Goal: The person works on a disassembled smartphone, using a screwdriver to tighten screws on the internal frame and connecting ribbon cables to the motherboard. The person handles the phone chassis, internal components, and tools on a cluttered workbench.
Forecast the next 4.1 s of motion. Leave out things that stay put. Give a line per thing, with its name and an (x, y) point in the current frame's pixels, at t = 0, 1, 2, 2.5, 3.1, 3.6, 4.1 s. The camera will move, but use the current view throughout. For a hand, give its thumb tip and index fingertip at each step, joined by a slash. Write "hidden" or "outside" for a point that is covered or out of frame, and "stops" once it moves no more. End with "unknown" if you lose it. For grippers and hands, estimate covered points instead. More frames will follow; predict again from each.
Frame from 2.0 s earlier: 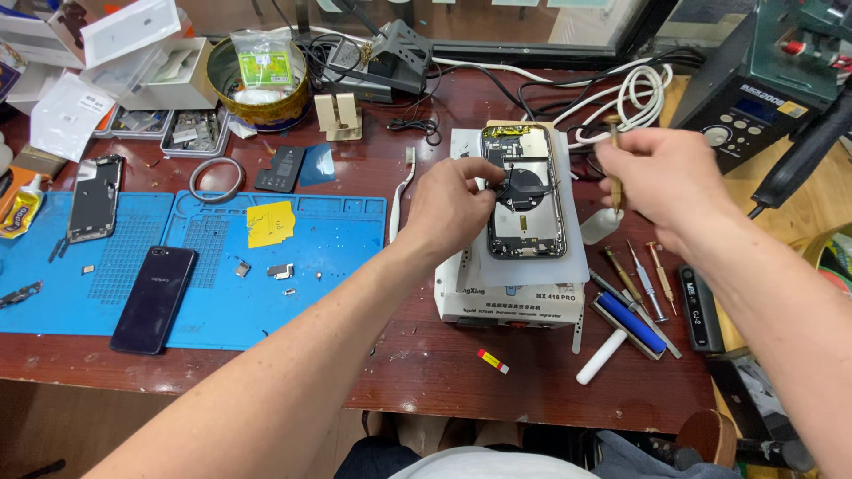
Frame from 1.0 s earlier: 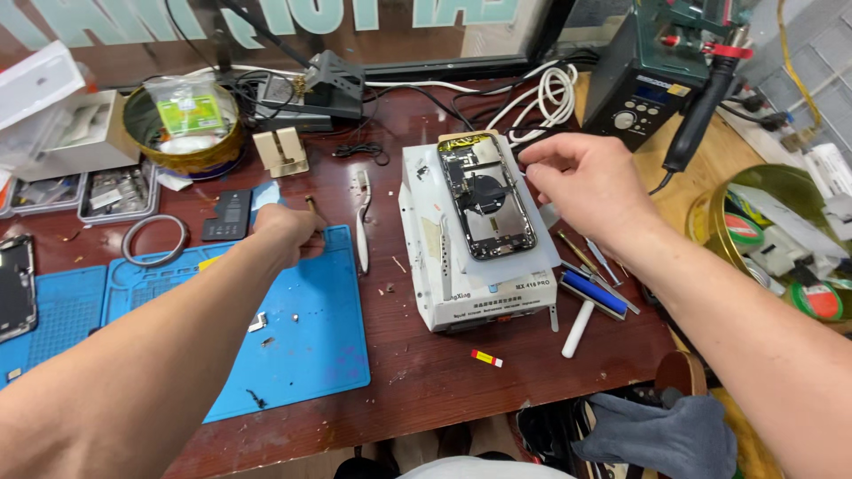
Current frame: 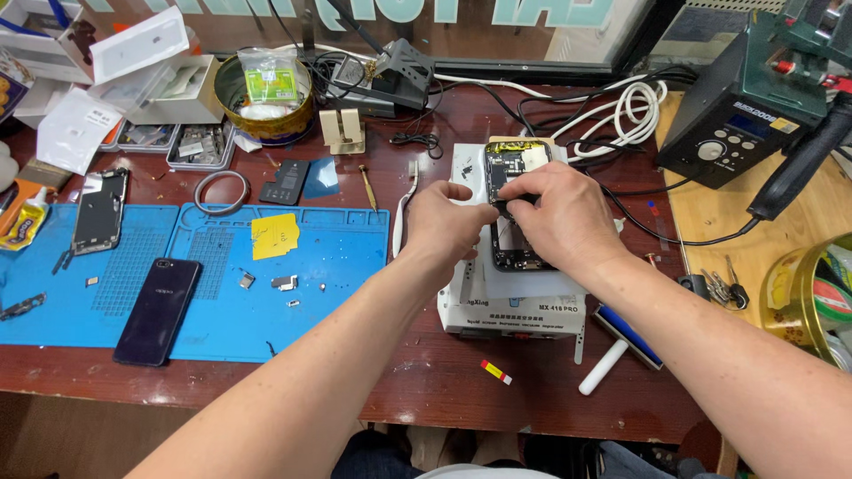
left hand: (499, 211)/(473, 195) (501, 205)/(469, 186) (500, 207)/(490, 184) (507, 207)/(486, 187) (507, 206)/(485, 186) (509, 202)/(486, 186) (511, 197)/(488, 187)
right hand: (516, 205)/(507, 193) (517, 205)/(504, 196) (528, 203)/(504, 199) (533, 209)/(511, 195) (530, 206)/(510, 192) (527, 209)/(507, 198) (522, 208)/(507, 202)

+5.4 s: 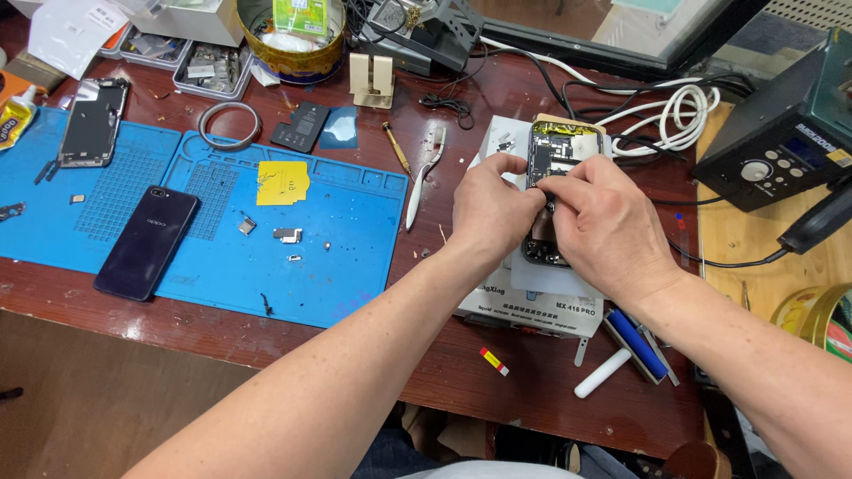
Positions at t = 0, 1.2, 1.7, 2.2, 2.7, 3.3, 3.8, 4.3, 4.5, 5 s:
opened smartphone chassis: (559, 193) (720, 122) (714, 133) (689, 153) (694, 144) (695, 144) (679, 148) (694, 147) (694, 146) (688, 152)
left hand: (540, 194)/(526, 169) (630, 104)/(631, 95) (631, 117)/(644, 96) (633, 136)/(653, 112) (634, 134)/(662, 104) (640, 129)/(666, 103) (628, 137)/(652, 109) (622, 139)/(671, 95) (621, 140)/(667, 93) (634, 139)/(664, 112)
right hand: (563, 200)/(544, 186) (782, 74)/(746, 42) (778, 82)/(739, 52) (666, 134)/(798, 32) (661, 129)/(791, 29) (657, 129)/(793, 27) (662, 144)/(777, 21) (662, 141)/(790, 13) (660, 142)/(794, 12) (653, 143)/(789, 14)

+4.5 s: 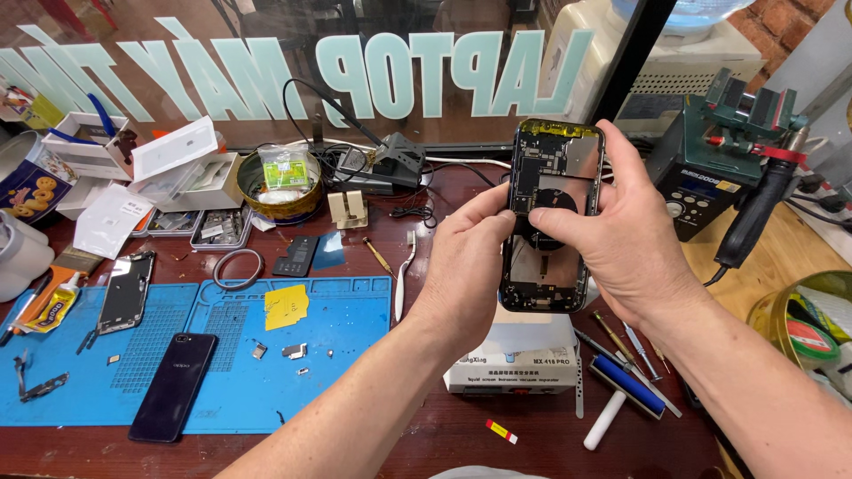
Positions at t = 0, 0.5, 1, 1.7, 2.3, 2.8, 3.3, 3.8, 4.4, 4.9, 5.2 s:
opened smartphone chassis: (551, 214) (550, 219) (548, 222) (548, 226) (545, 244) (548, 243) (544, 254) (543, 256) (548, 252) (552, 242) (552, 243)
left hand: (513, 219)/(536, 182) (523, 216)/(540, 193) (523, 222)/(538, 200) (515, 225)/(533, 193) (511, 231)/(509, 213) (502, 227)/(517, 217) (505, 241)/(510, 232) (498, 233)/(509, 233) (508, 244)/(518, 223) (519, 235)/(527, 215) (521, 237)/(525, 215)
right hand: (537, 215)/(593, 122) (535, 216)/(591, 123) (530, 217)/(588, 127) (538, 217)/(584, 140) (525, 235)/(566, 152) (530, 232)/(570, 155) (522, 244)/(534, 178) (521, 243)/(525, 187) (527, 243)/(555, 166) (528, 236)/(577, 154) (528, 239)/(578, 155)

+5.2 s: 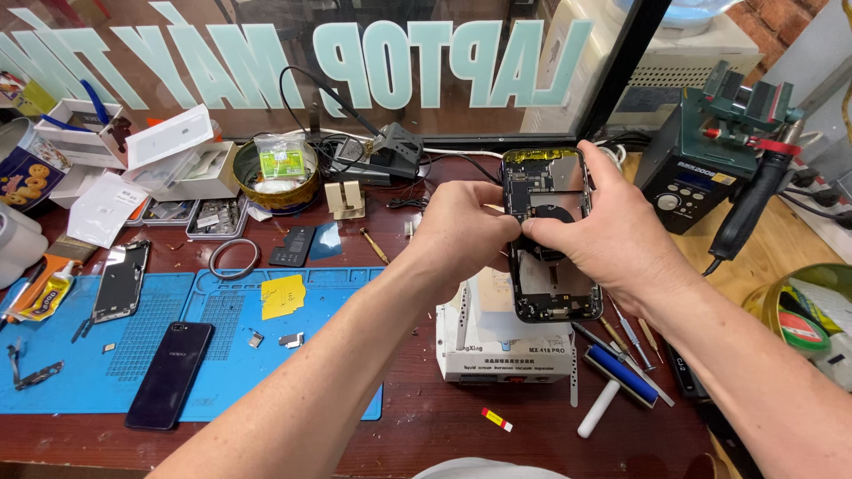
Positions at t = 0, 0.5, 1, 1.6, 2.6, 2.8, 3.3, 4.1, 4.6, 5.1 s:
opened smartphone chassis: (551, 234) (545, 232) (546, 243) (527, 255) (514, 250) stops
left hand: (520, 228)/(525, 206) (514, 224)/(516, 204) (525, 235)/(521, 219) (498, 242)/(505, 226) (480, 267)/(476, 256) (480, 269)/(475, 254) (498, 273)/(476, 259) (493, 271)/(476, 260) (498, 271)/(477, 258) (503, 276)/(480, 261)
right hand: (528, 229)/(579, 145) (535, 227)/(538, 154) (533, 236)/(552, 158) (545, 227)/(538, 185) (529, 243)/(533, 209) (529, 242)/(529, 222) (519, 253)/(518, 245) (514, 239)/(513, 234) stops

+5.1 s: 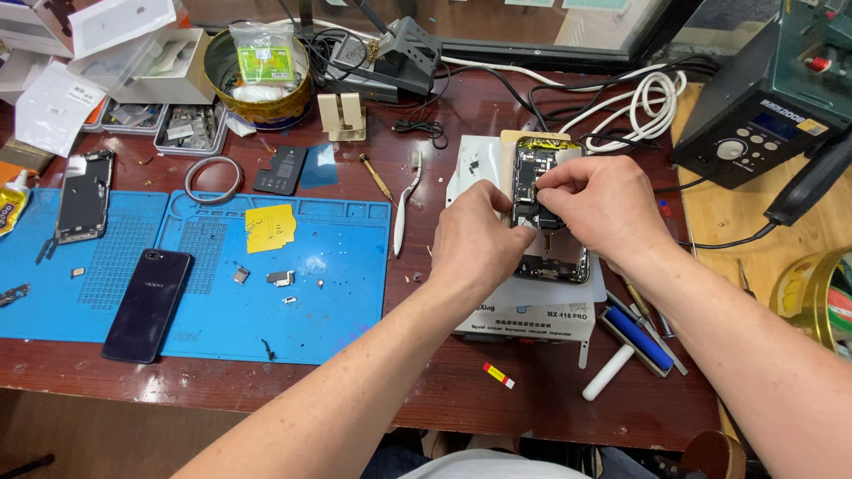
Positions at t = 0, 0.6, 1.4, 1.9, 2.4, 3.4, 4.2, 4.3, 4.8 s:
left hand: (530, 234)/(503, 213) (531, 232)/(502, 212) (522, 183)/(504, 180) (520, 186)/(507, 180) (515, 227)/(492, 189) (510, 214)/(505, 192) (518, 223)/(515, 211) (517, 224)/(516, 212) (517, 219)/(513, 202)
right hand: (544, 197)/(542, 187) (540, 199)/(542, 189) (541, 207)/(542, 194) (540, 212)/(538, 190) (542, 205)/(540, 192) (541, 207)/(541, 192) (556, 237)/(558, 217) (556, 234)/(555, 212) (559, 224)/(568, 208)

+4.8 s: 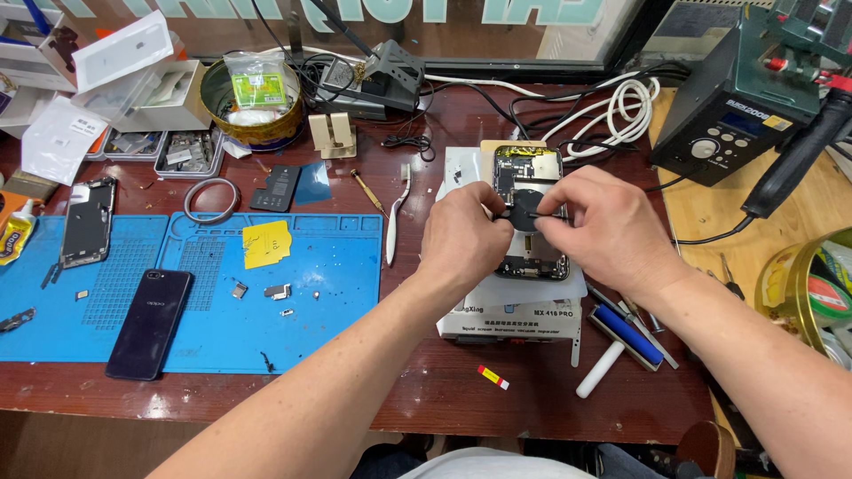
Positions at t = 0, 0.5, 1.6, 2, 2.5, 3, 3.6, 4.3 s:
left hand: (502, 222)/(497, 207) (371, 173)/(376, 173) (495, 179)/(477, 165) (504, 192)/(480, 162) (506, 198)/(480, 158) (509, 198)/(480, 153) (512, 200)/(483, 155) (507, 205)/(486, 143)
right hand: (541, 225)/(549, 209) (525, 161)/(523, 135) (512, 213)/(526, 211) (520, 214)/(524, 211) (521, 217)/(521, 218) stops

